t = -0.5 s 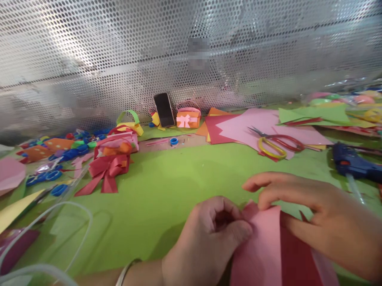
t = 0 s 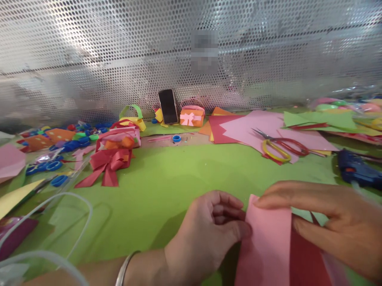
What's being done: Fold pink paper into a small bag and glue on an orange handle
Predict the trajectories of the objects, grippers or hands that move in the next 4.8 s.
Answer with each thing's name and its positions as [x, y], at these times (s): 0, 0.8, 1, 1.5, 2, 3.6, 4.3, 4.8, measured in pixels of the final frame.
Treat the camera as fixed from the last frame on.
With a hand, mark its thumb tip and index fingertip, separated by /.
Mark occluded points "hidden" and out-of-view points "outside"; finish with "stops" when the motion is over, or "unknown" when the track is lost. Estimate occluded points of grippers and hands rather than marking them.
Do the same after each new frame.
pink folded paper bag: [284, 248] [285, 259] [286, 262] [282, 264] [288, 261] [289, 261] [291, 261] [285, 267]
left hand: [261, 234]/[242, 211] [272, 230]/[243, 209] [278, 229]/[251, 214] [284, 231]/[249, 213] [276, 246]/[275, 247] [284, 266]/[288, 260] [270, 258]/[270, 263] outside/[255, 236]
right hand: [290, 212]/[257, 212] [281, 230]/[270, 241] [277, 232]/[268, 248] [277, 228]/[263, 236] [289, 218]/[257, 225] [276, 233]/[273, 241] [286, 227]/[265, 227] [266, 228]/[264, 236]

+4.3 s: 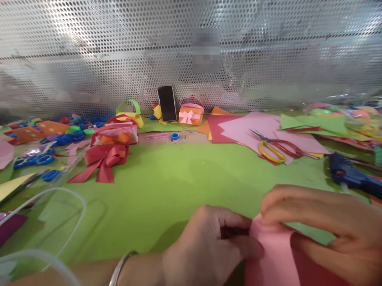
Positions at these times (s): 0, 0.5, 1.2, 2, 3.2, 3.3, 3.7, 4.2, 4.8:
pink folded paper bag: [284, 258] [277, 264] [271, 256] [280, 268] [285, 262] [282, 264] [274, 273] [274, 255] [273, 258]
left hand: [264, 255]/[264, 259] [290, 283]/[250, 234] [251, 210]/[241, 218] [253, 234]/[253, 225] [296, 266]/[257, 227] [292, 268]/[256, 222] [269, 270]/[252, 217] [270, 254]/[243, 210] [275, 256]/[250, 229]
right hand: [280, 225]/[260, 226] [261, 226]/[258, 234] [252, 220]/[247, 228] [265, 246]/[271, 238] [260, 232]/[267, 240] [259, 232]/[266, 240] [259, 240]/[272, 246] [285, 248]/[259, 236] [280, 241]/[257, 239]

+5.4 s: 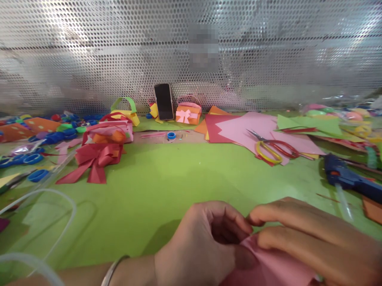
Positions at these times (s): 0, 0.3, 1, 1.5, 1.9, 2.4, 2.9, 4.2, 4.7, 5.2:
pink folded paper bag: [270, 269] [268, 270] [270, 269] [266, 263] [265, 265] [267, 265] [260, 254] [261, 248] stops
left hand: [275, 274]/[249, 236] [274, 277]/[241, 233] [269, 269]/[245, 224] [275, 247]/[242, 223] [252, 237]/[238, 222] [248, 228]/[249, 236] [236, 201]/[230, 214] [236, 206]/[230, 210] [234, 203]/[219, 195] [240, 208]/[226, 207]
right hand: [271, 252]/[257, 249] [263, 232]/[257, 249] [269, 247]/[261, 248] [289, 241]/[265, 242] [261, 224]/[253, 231] [262, 216]/[247, 219] [275, 192]/[253, 201] [246, 209]/[235, 208] [247, 210]/[247, 221] [245, 218]/[231, 197]

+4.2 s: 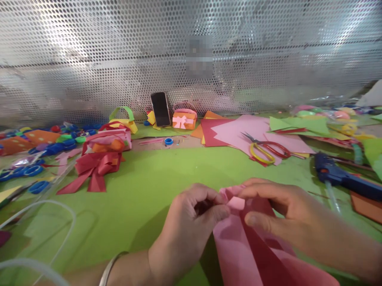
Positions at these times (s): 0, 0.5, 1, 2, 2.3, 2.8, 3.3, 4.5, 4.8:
pink folded paper bag: [254, 246] [250, 247] [251, 247] [249, 237] [245, 235] [247, 224] [239, 209] [230, 188] [236, 198]
left hand: [230, 207]/[225, 211] [228, 204]/[214, 198] [233, 209]/[220, 209] [216, 195]/[216, 205] [216, 191]/[213, 199] [221, 207]/[218, 193] [220, 189]/[210, 179] [225, 186]/[223, 193] [230, 197]/[229, 202]
right hand: [240, 210]/[230, 209] [241, 211]/[240, 221] [239, 218]/[227, 199] [267, 166]/[241, 169] [242, 189]/[277, 196] [245, 180]/[258, 194] [248, 180]/[252, 187] [241, 196]/[233, 194] [243, 198]/[226, 193]

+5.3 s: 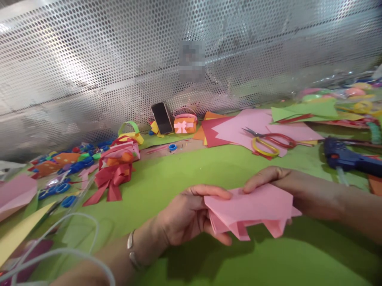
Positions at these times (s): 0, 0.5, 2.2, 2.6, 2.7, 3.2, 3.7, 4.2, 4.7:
pink folded paper bag: [252, 209] [245, 201] [268, 192] [263, 171] [263, 170] [247, 175] [222, 191] [221, 191] [242, 187]
left hand: [222, 206]/[229, 199] [227, 196]/[239, 195] [237, 207]/[207, 172] [237, 211]/[206, 172] [236, 208]/[206, 173] [232, 198]/[196, 166] [239, 212]/[201, 169] [229, 206]/[202, 175] [231, 203]/[208, 182]

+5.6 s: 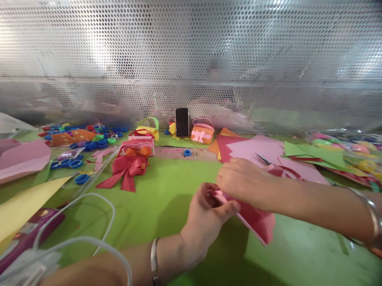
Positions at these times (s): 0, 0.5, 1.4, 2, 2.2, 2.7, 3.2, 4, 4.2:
pink folded paper bag: [254, 216] [259, 222] [249, 188] [252, 196] [253, 202] [254, 213] [249, 212] [254, 218] [253, 223]
left hand: [250, 205]/[224, 194] [250, 206]/[230, 202] [242, 202]/[228, 189] [233, 192]/[226, 202] [243, 204]/[229, 205] [239, 210]/[234, 221] [215, 214]/[226, 220] [228, 216]/[238, 218] [230, 220]/[235, 222]
right hand: [232, 186]/[231, 193] [229, 189]/[212, 189] [270, 202]/[263, 204] [267, 209]/[265, 208] [268, 215]/[260, 208] [266, 217]/[262, 222] [276, 224]/[260, 218] [285, 246]/[268, 252] [276, 238]/[251, 234]

